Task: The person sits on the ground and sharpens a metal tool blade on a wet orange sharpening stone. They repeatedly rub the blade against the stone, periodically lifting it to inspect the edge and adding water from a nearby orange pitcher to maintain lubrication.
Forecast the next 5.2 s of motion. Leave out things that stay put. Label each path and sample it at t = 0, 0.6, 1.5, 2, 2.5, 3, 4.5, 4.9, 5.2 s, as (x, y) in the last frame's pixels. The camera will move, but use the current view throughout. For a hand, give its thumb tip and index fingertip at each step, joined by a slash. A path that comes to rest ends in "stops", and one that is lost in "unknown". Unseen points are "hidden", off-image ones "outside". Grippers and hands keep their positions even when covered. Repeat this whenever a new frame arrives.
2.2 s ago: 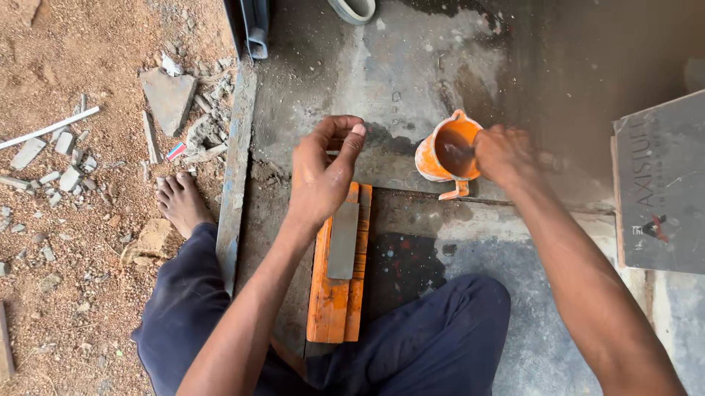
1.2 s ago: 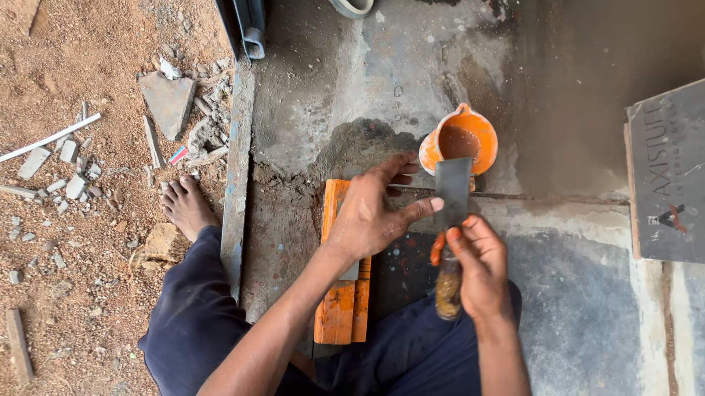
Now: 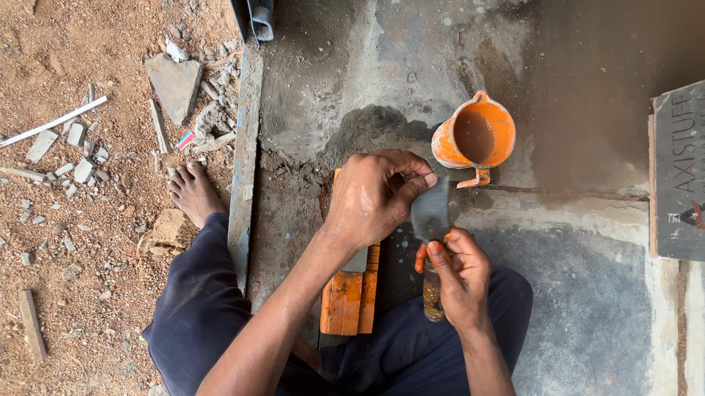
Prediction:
wide chisel with wooden handle: (432, 244) (436, 243) (424, 246) (419, 247) (434, 245) (433, 245) (425, 250) (432, 238) (430, 216)
left hand: (431, 182)/(425, 175) (427, 187)/(435, 172) (429, 185)/(427, 155) (429, 173)/(419, 165) (419, 181)/(419, 178) (432, 189)/(414, 188) (371, 233)/(346, 226) (381, 234)/(339, 228) (377, 207)/(338, 202)
right hand: (431, 244)/(424, 237) (436, 243)/(429, 236) (423, 247)/(416, 238) (417, 249)/(409, 239) (435, 243)/(427, 236) (434, 242)/(427, 233) (391, 250)/(378, 226) (401, 253)/(390, 230) (399, 227)/(389, 204)

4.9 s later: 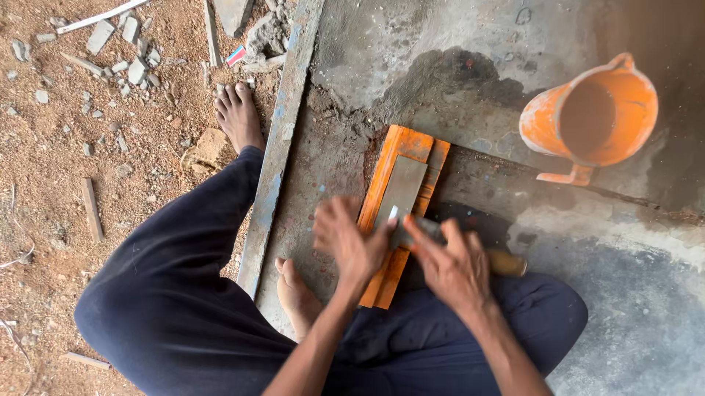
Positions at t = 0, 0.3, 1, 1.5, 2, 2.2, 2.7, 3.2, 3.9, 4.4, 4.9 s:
wide chisel with wooden handle: (454, 242) (460, 215) (456, 222) (454, 209) (438, 190) (418, 253) (489, 189) (626, 152) (500, 256) (429, 276) (422, 274)
left hand: (396, 221)/(351, 204) (400, 189)/(356, 174) (396, 198)/(350, 184) (393, 188)/(351, 175) (378, 172)/(339, 163) (360, 224)/(317, 221) (425, 120)/(371, 78) (364, 105)/(347, 87) (438, 205)/(421, 168) (428, 193)/(416, 196) (424, 217)/(432, 174)
right hand: (414, 249)/(406, 222) (419, 219)/(413, 190) (414, 228)/(408, 197) (414, 218)/(405, 189) (409, 197)/(393, 169) (390, 250)/(368, 226) (458, 183)/(485, 143) (559, 130)/(558, 119) (502, 215)/(495, 206) (440, 247)/(434, 236) (432, 244)/(425, 231)

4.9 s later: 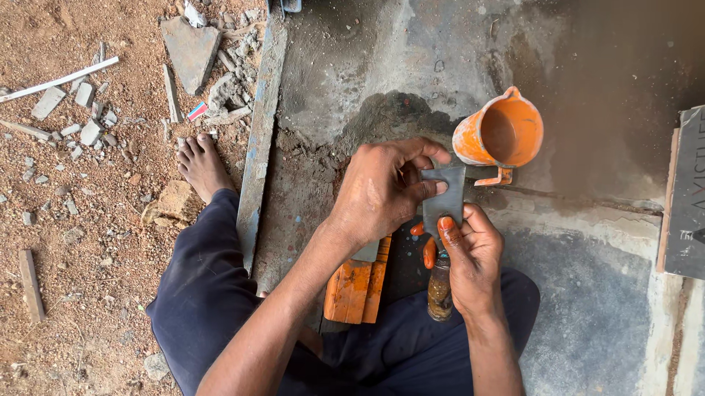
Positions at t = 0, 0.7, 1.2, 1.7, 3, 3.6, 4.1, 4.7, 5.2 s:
wide chisel with wooden handle: (442, 240) (449, 242) (423, 223) (430, 211) (440, 228) (443, 197) (441, 212) (430, 235) (430, 235)
left hand: (440, 191)/(441, 158) (431, 168)/(422, 164) (391, 136)/(375, 146) (379, 191)/(346, 162) (384, 214)/(354, 189) (395, 177)/(357, 155) (449, 251)/(444, 203) (425, 239)/(426, 166) (431, 235)/(420, 163)
right hand: (443, 217)/(433, 211) (451, 218)/(442, 213) (400, 230)/(394, 201) (403, 222)/(387, 197) (413, 234)/(393, 215) (456, 212)/(450, 185) (455, 228)/(460, 197) (459, 242)/(444, 221) (459, 239)/(441, 217)

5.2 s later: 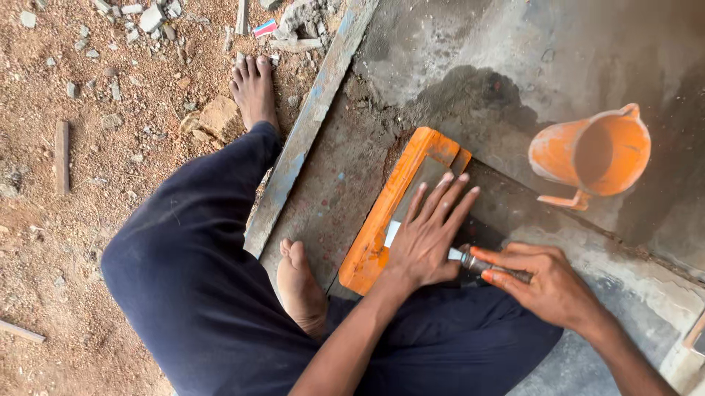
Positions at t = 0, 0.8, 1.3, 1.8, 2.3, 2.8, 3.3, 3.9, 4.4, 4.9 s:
wide chisel with wooden handle: (459, 256) (510, 184) (487, 216) (474, 232) (462, 263) (572, 215) (648, 197) (547, 256) (518, 258) (509, 259)
left hand: (459, 256)/(481, 176) (492, 171)/(532, 103) (410, 165)/(422, 126) (508, 226)/(527, 174) (486, 279)/(504, 208) (541, 147)/(533, 95) (516, 103)/(491, 77) (581, 219)/(563, 167) (542, 202)/(574, 181) (557, 181)/(574, 167)
right hand: (489, 271)/(478, 239) (532, 206)/(528, 180) (506, 247)/(508, 218) (480, 247)/(484, 223) (451, 266)/(454, 253) (569, 205)/(573, 188) (629, 178)/(626, 173) (546, 257)/(531, 251) (508, 260)/(493, 253) (494, 263)/(479, 255)

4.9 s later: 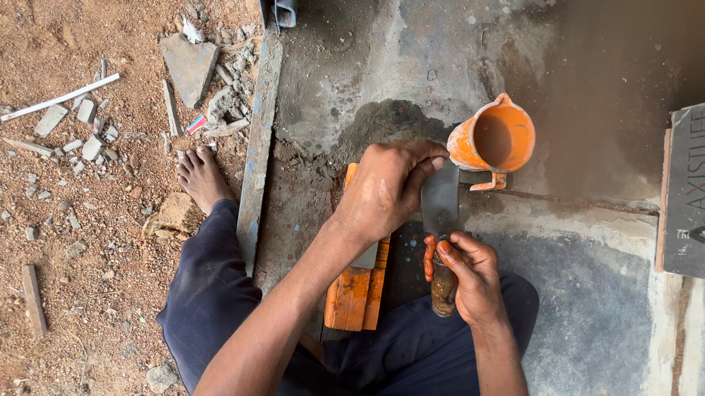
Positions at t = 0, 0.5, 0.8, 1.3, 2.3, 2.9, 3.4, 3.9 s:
wide chisel with wooden handle: (442, 236) (438, 240) (433, 241) (459, 235) (438, 241) (446, 255) (435, 255) (445, 253)
left hand: (439, 165)/(446, 151) (444, 172)/(444, 147) (446, 172)/(441, 170) (456, 177)/(454, 162) (460, 183)/(454, 176) (452, 209)/(467, 193) (464, 208)/(463, 191) (439, 180)/(433, 176)
right hand: (441, 246)/(428, 244) (433, 248)/(421, 246) (431, 248)/(418, 244) (453, 242)/(440, 238) (432, 252)/(422, 247) (440, 265)/(429, 263) (429, 265)/(420, 259) (444, 259)/(432, 253)

